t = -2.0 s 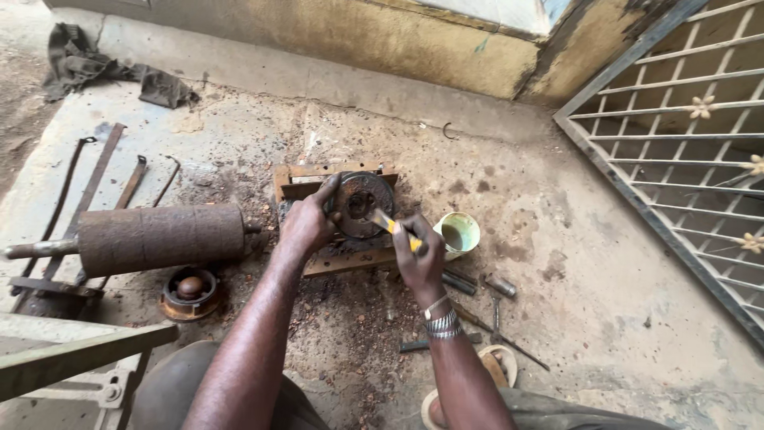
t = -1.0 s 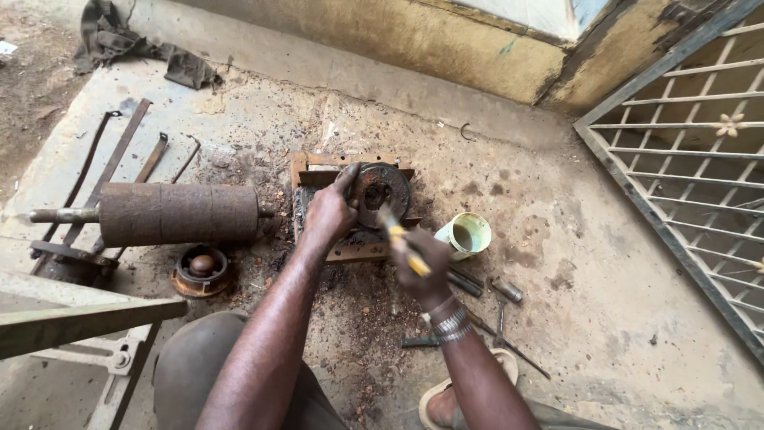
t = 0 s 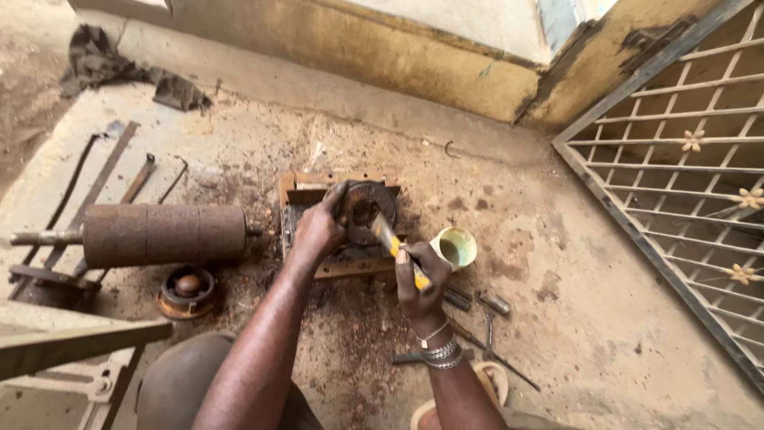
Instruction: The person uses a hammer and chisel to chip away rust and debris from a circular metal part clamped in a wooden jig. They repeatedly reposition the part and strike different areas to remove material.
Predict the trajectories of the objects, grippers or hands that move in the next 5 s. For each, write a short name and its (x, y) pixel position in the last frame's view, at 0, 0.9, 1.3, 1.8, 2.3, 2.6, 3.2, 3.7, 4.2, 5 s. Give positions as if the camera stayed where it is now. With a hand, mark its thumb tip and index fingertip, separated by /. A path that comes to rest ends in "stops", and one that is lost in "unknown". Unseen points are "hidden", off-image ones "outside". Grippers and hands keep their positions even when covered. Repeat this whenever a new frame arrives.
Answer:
yellow-handled brush: (399, 251) (388, 258) (389, 258) (382, 258) (384, 258) (388, 230) stops
left hand: (341, 216)/(344, 178) (341, 219)/(343, 182) (340, 221)/(343, 183) (342, 222)/(344, 186) (344, 220)/(346, 183) (349, 236)/(342, 187) stops
right hand: (400, 254)/(398, 254) (385, 259)/(390, 266) (382, 257)/(382, 262) (379, 263)/(380, 263) (383, 258)/(385, 265) (389, 235)/(391, 234) (387, 226)/(388, 228) (387, 222)/(386, 225) (382, 229)/(379, 234) (379, 223)/(379, 230)

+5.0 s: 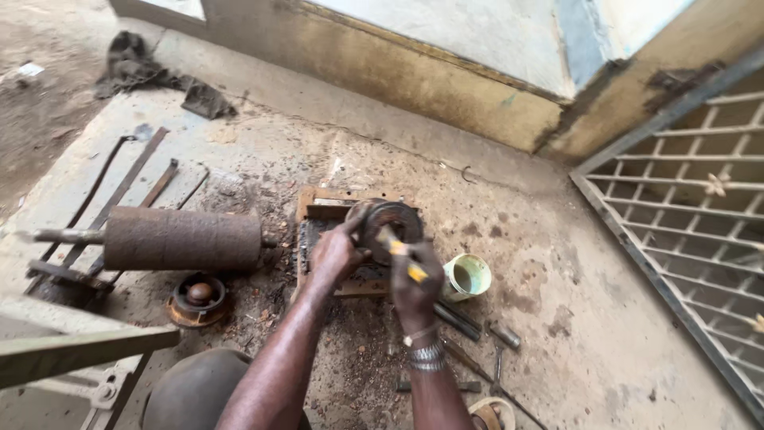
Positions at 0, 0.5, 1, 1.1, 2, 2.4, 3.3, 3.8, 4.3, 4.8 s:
yellow-handled brush: (402, 254) (391, 249) (391, 249) (407, 255) (408, 255) (404, 253) (413, 252) (405, 254) (399, 249) (421, 267)
right hand: (399, 249)/(398, 256) (392, 249)/(389, 257) (394, 251)/(394, 260) (408, 253)/(403, 260) (412, 258)/(410, 266) (401, 248)/(397, 255) (416, 244)/(415, 258) (399, 249)/(402, 253) (400, 251)/(400, 253) (422, 264)/(420, 262)

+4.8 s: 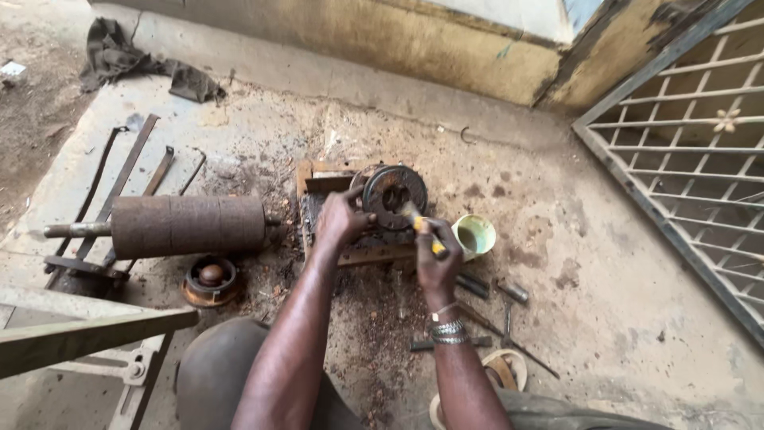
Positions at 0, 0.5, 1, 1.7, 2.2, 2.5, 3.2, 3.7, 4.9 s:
rusty round flanged metal housing: (392, 197) (391, 199) (371, 197) (365, 194) (365, 193) (337, 188) (362, 194) (368, 186) (365, 186)
yellow-handled brush: (423, 228) (432, 264) (410, 264) (432, 274) (403, 280) (392, 279) (391, 275) (389, 281) (409, 275)
left hand: (373, 220)/(360, 183) (381, 181)/(372, 168) (402, 168)/(368, 162) (354, 174)/(319, 173) (360, 173)/(319, 149) (350, 192)/(356, 157) (372, 193)/(379, 160) (374, 178)/(379, 147) (323, 157)/(323, 130)
right hand: (423, 226)/(421, 224) (425, 236)/(427, 222) (392, 235)/(402, 216) (419, 236)/(416, 226) (382, 239)/(380, 223) (372, 245)/(367, 238) (373, 258)/(373, 265) (369, 282)/(371, 272) (401, 257)/(409, 276)

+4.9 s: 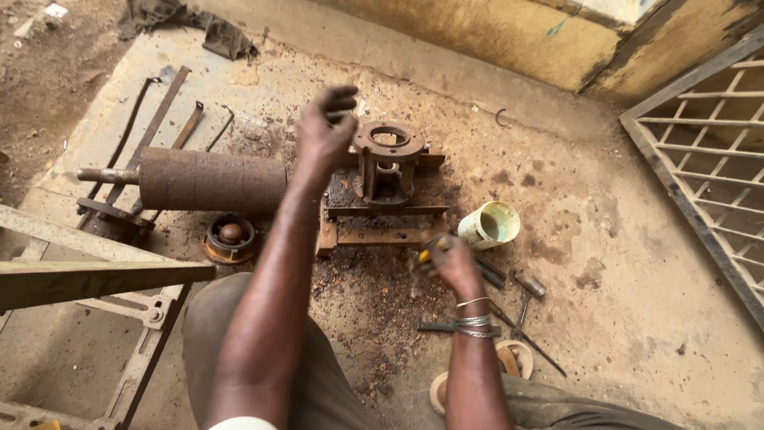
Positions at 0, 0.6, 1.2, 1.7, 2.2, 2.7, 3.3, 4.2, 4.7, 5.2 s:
yellow-handled brush: (427, 256) (436, 234) (503, 223) (461, 290) stops
dark metal hammer: (485, 272) (485, 272) (485, 272) (485, 272) (485, 272) (485, 272) (485, 272) (485, 272) (485, 272) (464, 261)
left hand: (353, 124)/(355, 96) (348, 191)/(369, 155) (375, 186)/(384, 145) (374, 171)/(385, 151) (373, 168)/(387, 153) (375, 168)/(390, 151) (375, 172)/(392, 151) (360, 172)/(388, 144) (379, 188)/(388, 148) (357, 168)/(394, 141)
right hand: (421, 236)/(427, 257) (444, 221)/(450, 225) (493, 224)/(502, 221) (472, 273)/(473, 272) (474, 221)/(480, 216) (467, 220)/(472, 219) (493, 171)/(490, 178) (435, 197)/(431, 215) (472, 268)/(492, 253) (477, 277)/(481, 270)

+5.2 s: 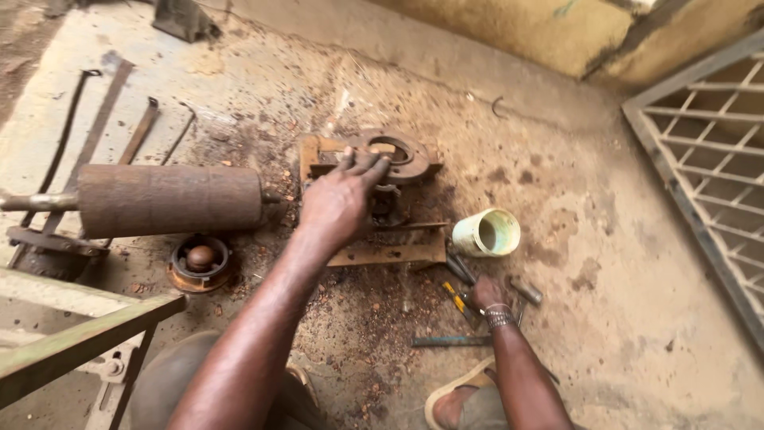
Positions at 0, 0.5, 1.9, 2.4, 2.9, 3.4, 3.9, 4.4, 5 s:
rusty round flanged metal housing: (388, 173) (377, 185) (380, 186) (382, 184) stops
dark metal hammer: (460, 270) (442, 236) (385, 256) (410, 241) (398, 253) (431, 243) (407, 249) (428, 248) (437, 229)
left hand: (343, 188)/(385, 155) (375, 137)/(374, 139) (387, 158)/(367, 135) (374, 163)/(349, 137) (376, 162)/(345, 135) (382, 160)/(349, 132) (382, 162)/(352, 134) stops
right hand: (472, 285)/(476, 277) (446, 243)/(445, 221) (421, 262)/(417, 237) (429, 259)/(420, 253) (428, 261)/(421, 240) (442, 261)/(440, 237) (428, 261)/(428, 240) (433, 260)/(430, 232) (450, 257)/(448, 237)

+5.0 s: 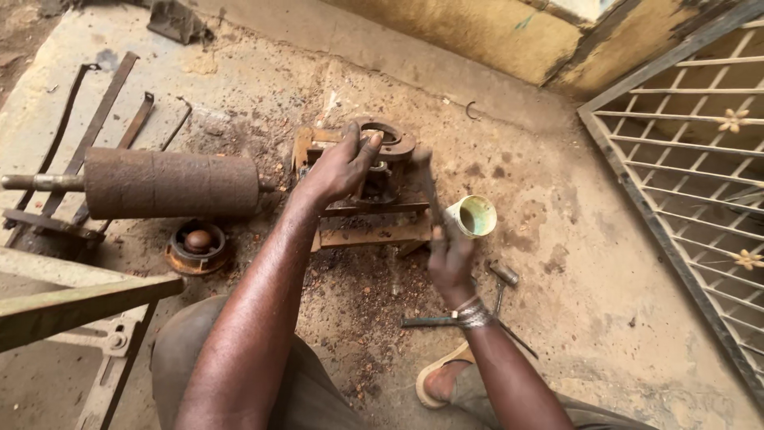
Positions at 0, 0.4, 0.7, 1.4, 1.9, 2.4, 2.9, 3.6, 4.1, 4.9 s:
dark metal hammer: (429, 186) (395, 205) (429, 191) (420, 192) (421, 187) (421, 191) (419, 189) (411, 197) (391, 212) (297, 147)
left hand: (378, 139)/(348, 121) (379, 143)/(352, 122) (379, 142)/(352, 122) (378, 146)/(353, 123) (375, 144)/(349, 123) (377, 143)/(350, 121) (376, 143)/(350, 121) (377, 145)/(355, 123) (381, 152)/(390, 160) (281, 99)/(282, 108)
right hand: (437, 226)/(434, 211) (427, 228)/(421, 234) (437, 228)/(429, 227) (429, 228)/(431, 239) (433, 219)/(431, 227) (434, 225)/(433, 221) (435, 225)/(438, 238) (427, 227)/(432, 243) (401, 240)/(389, 231) (348, 157)/(368, 102)

